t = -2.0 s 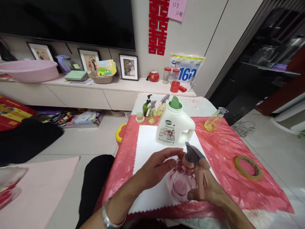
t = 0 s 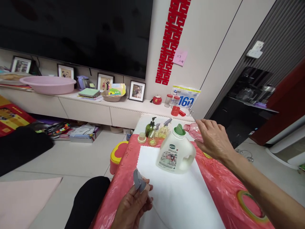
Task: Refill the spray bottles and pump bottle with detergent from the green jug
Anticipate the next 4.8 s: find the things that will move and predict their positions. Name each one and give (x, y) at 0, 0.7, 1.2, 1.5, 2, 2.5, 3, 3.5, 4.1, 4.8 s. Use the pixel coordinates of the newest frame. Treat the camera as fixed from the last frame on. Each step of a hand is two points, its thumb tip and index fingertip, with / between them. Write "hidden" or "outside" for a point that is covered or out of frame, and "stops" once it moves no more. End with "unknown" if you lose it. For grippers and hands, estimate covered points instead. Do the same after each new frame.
pink spray bottle: (195, 130) (194, 126) (195, 118) (195, 116) (198, 125) (188, 187) (170, 201) (169, 206) (167, 212) (165, 215)
grey and pink spray head: (140, 181) (140, 183) (140, 184) (140, 184) (137, 184) (121, 172) (141, 182) (145, 182) (148, 182) (152, 178)
left hand: (149, 187)/(148, 181) (149, 189)/(149, 185) (149, 189)/(149, 186) (148, 190)/(148, 186) (145, 188)/(145, 182) (127, 171)/(128, 169) (152, 185)/(150, 178) (154, 192)/(155, 184) (157, 191)/(157, 185) (160, 189)/(158, 179)
right hand: (199, 136)/(196, 122) (201, 127)/(190, 119) (195, 123)/(187, 117) (194, 122)/(185, 116) (204, 127)/(195, 117) (194, 193)/(183, 173) (171, 210)/(168, 181) (164, 218)/(163, 185) (161, 224)/(161, 188) (160, 223)/(163, 188)

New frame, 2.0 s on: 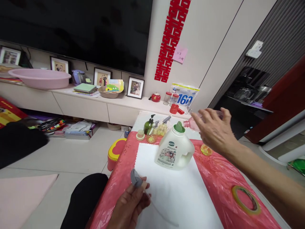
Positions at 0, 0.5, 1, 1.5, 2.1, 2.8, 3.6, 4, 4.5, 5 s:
pink spray bottle: (198, 122) (187, 182) (169, 196) (168, 201) (166, 206) (164, 209) (164, 221) outside outside (163, 207)
grey and pink spray head: (136, 179) (120, 168) (140, 177) (145, 178) (147, 178) (152, 174) (150, 182) (149, 178) (150, 176) (159, 179)
left hand: (145, 183)/(144, 178) (126, 167)/(127, 166) (152, 181)/(149, 174) (154, 187)/(154, 180) (157, 186)/(156, 181) (160, 185)/(157, 175) (157, 188)/(157, 181) (155, 189)/(160, 184) (160, 189)/(162, 182) (166, 192)/(166, 183)
right hand: (204, 125)/(195, 114) (192, 188)/(182, 169) (170, 204)/(167, 177) (163, 212)/(162, 181) (160, 218)/(160, 183) (159, 217)/(161, 184) (159, 225)/(155, 194) outside/(156, 206) outside/(156, 202) (160, 213)/(157, 182)

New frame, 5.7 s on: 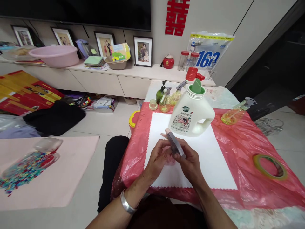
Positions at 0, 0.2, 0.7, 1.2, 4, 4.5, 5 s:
grey and pink spray head: (175, 144) (176, 147) (177, 147) (176, 147) hidden (192, 91) (192, 91)
grey and green spray head: (249, 102) (249, 102) (249, 102) (249, 102) (249, 102) (249, 102) (262, 103)
left hand: (171, 149)/(172, 146) (170, 147)/(173, 148) (169, 145)/(167, 139) (168, 143)/(165, 137) unknown

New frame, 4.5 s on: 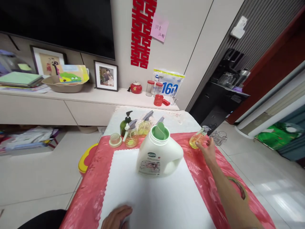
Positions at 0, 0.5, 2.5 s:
ribbed yellow spray bottle: (197, 141) (202, 146) outside
grey and green spray head: (205, 130) (215, 131) outside
right hand: (196, 142)/(209, 137) (199, 144)/(203, 138) outside/(149, 203)

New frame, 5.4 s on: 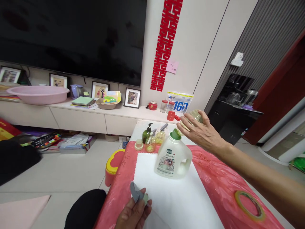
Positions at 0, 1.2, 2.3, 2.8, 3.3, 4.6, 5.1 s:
ribbed yellow spray bottle: (191, 121) (158, 196) (151, 202) (151, 202) (155, 205) (150, 185) (144, 167)
grey and green spray head: hidden (136, 179) (140, 172) (143, 172) (148, 168) (149, 162) (149, 155)
right hand: (190, 126)/(180, 124) (160, 208)/(156, 179) (147, 215)/(149, 182) (147, 216)/(147, 182) (155, 213)/(147, 183) (144, 194)/(148, 168) (143, 174)/(146, 158)

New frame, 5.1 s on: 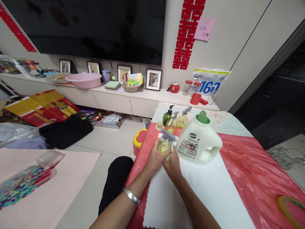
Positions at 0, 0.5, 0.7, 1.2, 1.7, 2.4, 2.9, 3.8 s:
ribbed yellow spray bottle: (164, 148) (166, 145) (167, 145) (167, 144) (167, 145) (166, 140) (167, 142) (166, 143)
grey and green spray head: (169, 137) (171, 133) (174, 137) (171, 133) (168, 133) (173, 132) (175, 137) (170, 135)
pale green detergent jug: (198, 140) (198, 140) (198, 140) (198, 140) (198, 140) (198, 140) (198, 140) (234, 155)
left hand: (170, 151)/(164, 139) (170, 145)/(167, 134) (170, 147)/(168, 135) (172, 149)/(169, 135) (173, 148)/(168, 135) (171, 146)/(167, 129) (170, 149)/(164, 132) (169, 147)/(167, 134)
right hand: (163, 153)/(166, 140) (185, 167)/(187, 157) (180, 154)/(183, 141) (175, 138)/(172, 130) (174, 137)/(170, 130) (176, 139)/(177, 126) (216, 144)/(223, 130) (252, 161)/(254, 156)

